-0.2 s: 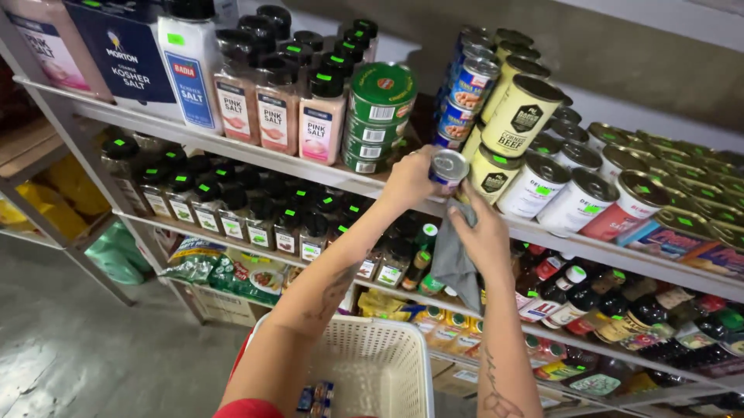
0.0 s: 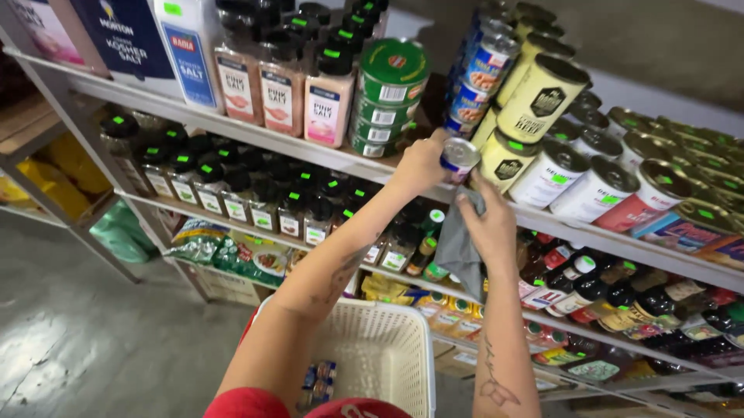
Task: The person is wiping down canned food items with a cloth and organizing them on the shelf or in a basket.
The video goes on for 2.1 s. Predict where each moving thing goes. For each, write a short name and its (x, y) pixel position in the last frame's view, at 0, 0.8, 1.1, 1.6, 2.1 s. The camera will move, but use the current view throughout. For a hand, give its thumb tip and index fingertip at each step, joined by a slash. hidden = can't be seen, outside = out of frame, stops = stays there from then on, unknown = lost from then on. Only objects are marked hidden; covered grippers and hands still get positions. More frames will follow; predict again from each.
gray cloth: (458, 246) (447, 282) (375, 346) (357, 374) (356, 372)
small blue can with silver lid: (458, 159) (471, 180) hidden hidden hidden
small blue can: hidden hidden hidden (315, 342) (333, 347)
left hand: (456, 179)/(444, 145) (473, 198)/(458, 163) (356, 302)/(356, 288) (329, 327)/(325, 339) (355, 342)/(350, 339)
right hand: (459, 200)/(472, 170) (453, 247)/(466, 227) (367, 313)/(378, 302) (348, 344)/(352, 343) (357, 345)/(367, 343)

